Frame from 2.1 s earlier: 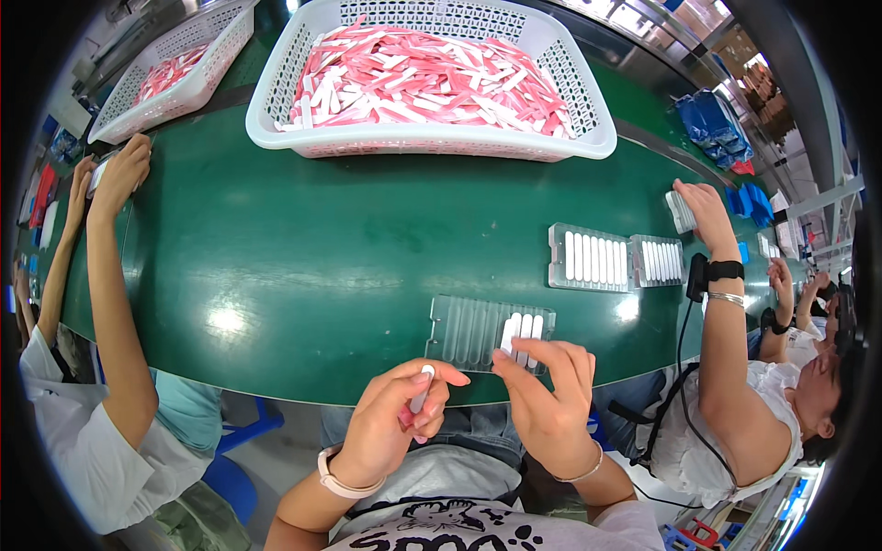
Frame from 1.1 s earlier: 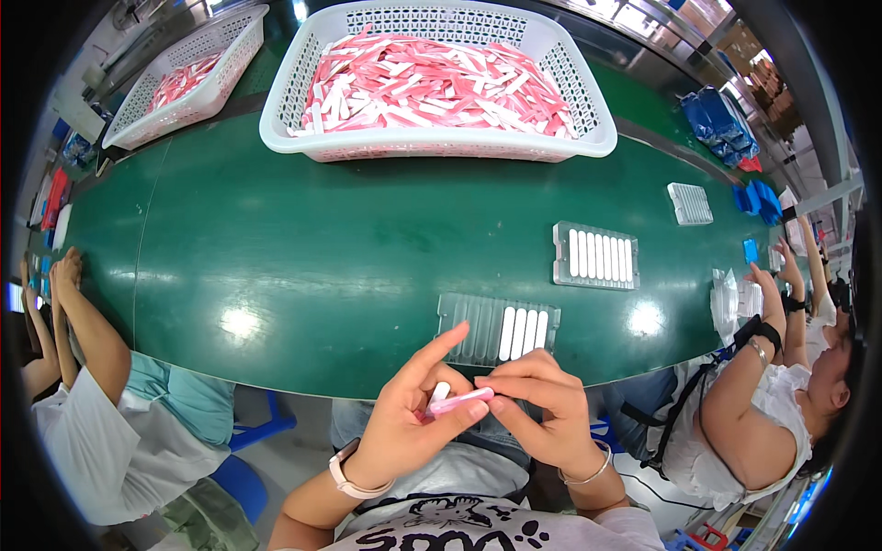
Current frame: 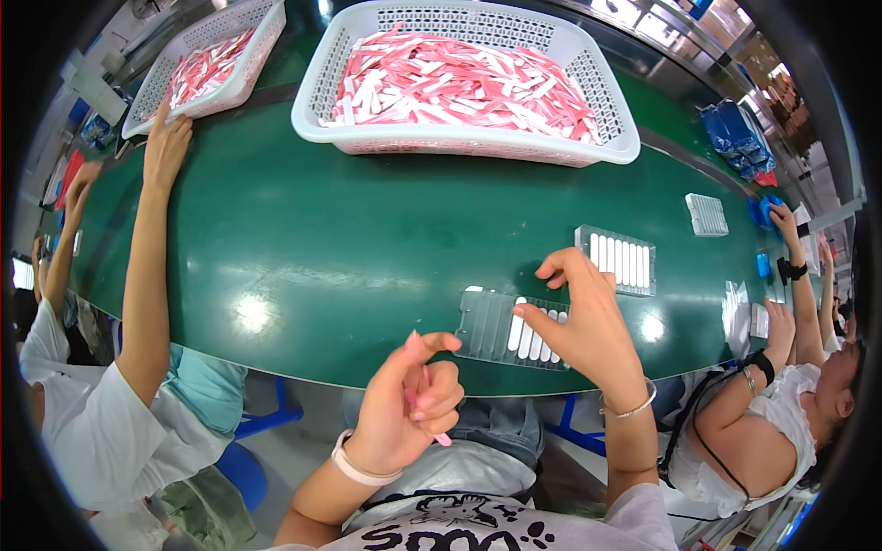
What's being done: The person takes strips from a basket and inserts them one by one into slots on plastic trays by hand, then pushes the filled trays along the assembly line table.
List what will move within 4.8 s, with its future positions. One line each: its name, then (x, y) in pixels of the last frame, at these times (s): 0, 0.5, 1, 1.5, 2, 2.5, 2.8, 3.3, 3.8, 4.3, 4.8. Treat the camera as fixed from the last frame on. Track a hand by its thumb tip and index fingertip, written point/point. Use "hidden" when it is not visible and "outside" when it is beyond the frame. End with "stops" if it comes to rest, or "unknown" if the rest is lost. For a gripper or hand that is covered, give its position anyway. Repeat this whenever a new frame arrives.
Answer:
pink and white strip: hidden (445, 411) (469, 385) (439, 357) (466, 370) (510, 328) (519, 318) (512, 322) (499, 334) stops
pink and white strip: hidden hidden hidden hidden hidden (483, 392) (495, 390) (514, 386) (475, 368) (503, 318) (491, 320)
left hand: (403, 327)/(447, 342) (341, 323)/(383, 371) (473, 392)/(481, 384) (457, 371)/(474, 369) (483, 394)/(490, 379) (494, 402)/(491, 395) (495, 385)/(484, 378) (483, 395)/(475, 388) (475, 393)/(480, 407) (434, 364)/(481, 341) (458, 390)/(464, 336)
right hand: (521, 309)/(541, 285) (443, 413)/(444, 398) (484, 395)/(482, 387) (525, 345)/(530, 353) (504, 367)/(511, 333) (514, 359)/(515, 318) (519, 365)/(517, 329) (507, 372)/(510, 334) (508, 376)/(502, 340) (513, 308)/(517, 297) (494, 309)/(513, 286)

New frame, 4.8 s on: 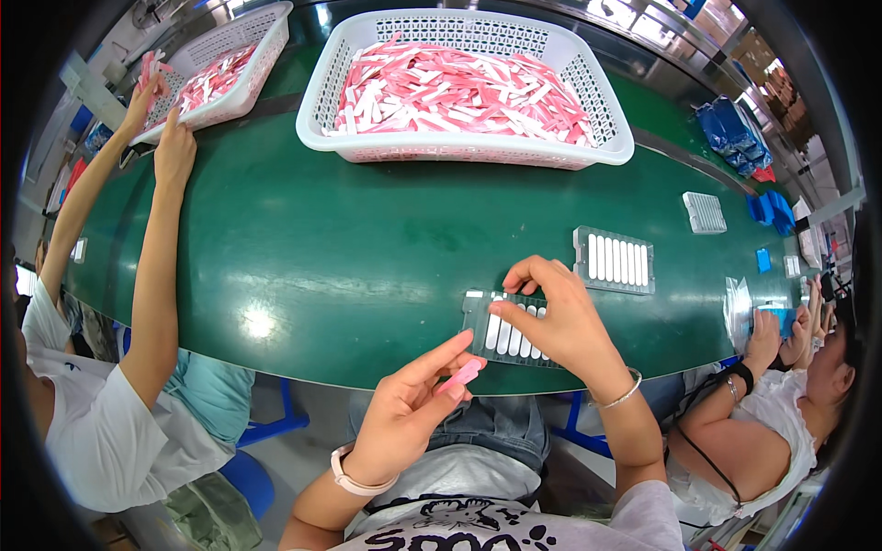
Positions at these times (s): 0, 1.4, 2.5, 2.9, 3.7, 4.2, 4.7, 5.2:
clear slotted plastic tray: (518, 329) (518, 324) (549, 268) (591, 263) stops
clear slotted plastic tray: (704, 212) (704, 212) (689, 214) (691, 202) (485, 332) stops
pink and white strip: hidden hidden hidden (502, 277) (464, 430) (449, 365) (484, 401) (501, 387)
left hand: (463, 391)/(469, 338) (470, 362)/(469, 320) (519, 310)/(510, 228) (512, 249)/(518, 234) (479, 401)/(486, 340) (448, 344)/(479, 332) (464, 389)/(491, 319) (471, 403)/(447, 362)
right hand: (498, 311)/(516, 289) (501, 362)/(503, 330) (710, 240)/(701, 197) (675, 253)/(702, 208) (489, 414)/(475, 393) (490, 370)/(484, 350) (487, 386)/(496, 373) (521, 374)/(522, 362)

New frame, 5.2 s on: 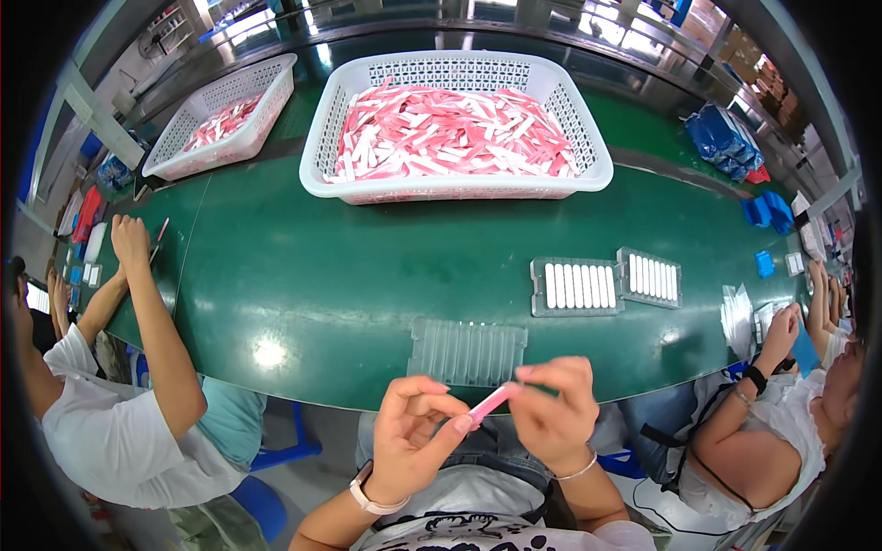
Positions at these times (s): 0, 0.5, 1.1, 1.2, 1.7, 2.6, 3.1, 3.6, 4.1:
pink and white strip: (488, 404) (518, 342) (512, 358) stops
left hand: (463, 420)/(440, 383) (465, 381)/(452, 348) (509, 388)/(508, 336) (510, 386)/(507, 336) (422, 106)/(424, 98) (508, 156)/(537, 123) (519, 163)/(538, 146) (487, 124)/(506, 112) (480, 120)/(466, 110)
right hand: (510, 393)/(508, 381) (522, 340)/(524, 330) (514, 345)/(518, 321) (513, 343)/(518, 320) (512, 346)/(518, 331) stops

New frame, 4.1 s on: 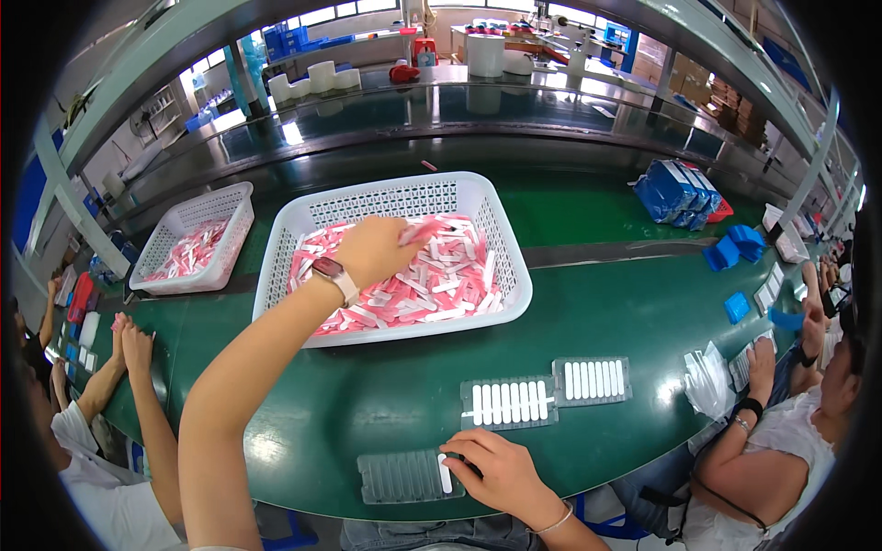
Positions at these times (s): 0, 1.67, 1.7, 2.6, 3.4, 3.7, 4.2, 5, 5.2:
bunch of pink and white strips: (415, 236) (434, 489) (430, 490) (352, 487) (360, 510) (372, 517) (378, 521) (385, 529) (379, 534)
pink and white strip: hidden hidden hidden (395, 510) (416, 502) (429, 498) (440, 473) stops
pink and white strip: hidden hidden hidden hidden hidden hidden (386, 504) (431, 460) (435, 471)
left hand: (411, 250)/(398, 241) (463, 494)/(444, 512) (460, 492)/(441, 511) (308, 426)/(322, 457) (388, 504)/(396, 510) (403, 511)/(410, 511) (402, 525)/(402, 540) (408, 526)/(403, 549) (371, 498)/(400, 537)
right hand: (448, 461)/(448, 451) (469, 462)/(437, 423) (455, 466)/(419, 435) (415, 517)/(422, 511) (431, 509)/(427, 500) (447, 500)/(444, 493) (448, 508)/(441, 472) (442, 482)/(446, 474) (432, 512)/(444, 490)

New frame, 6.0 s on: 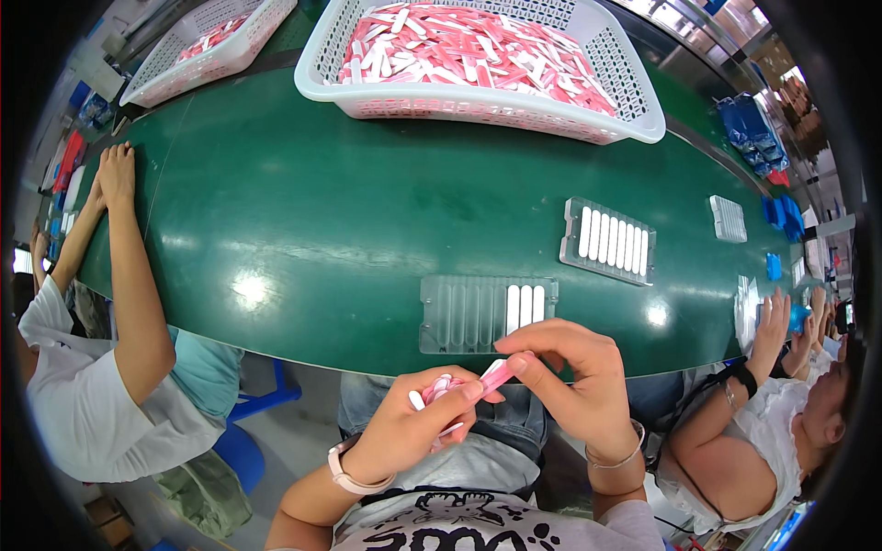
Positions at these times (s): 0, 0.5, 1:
bunch of pink and white strips: (438, 395) (427, 382) (400, 379)
pink and white strip: (498, 375) (543, 310) (503, 314)
left hand: (477, 381)/(495, 404) (463, 379)/(474, 390) (432, 369)/(408, 392)
right hand: (511, 370)/(506, 353) (538, 323)/(542, 315) (502, 309)/(524, 276)

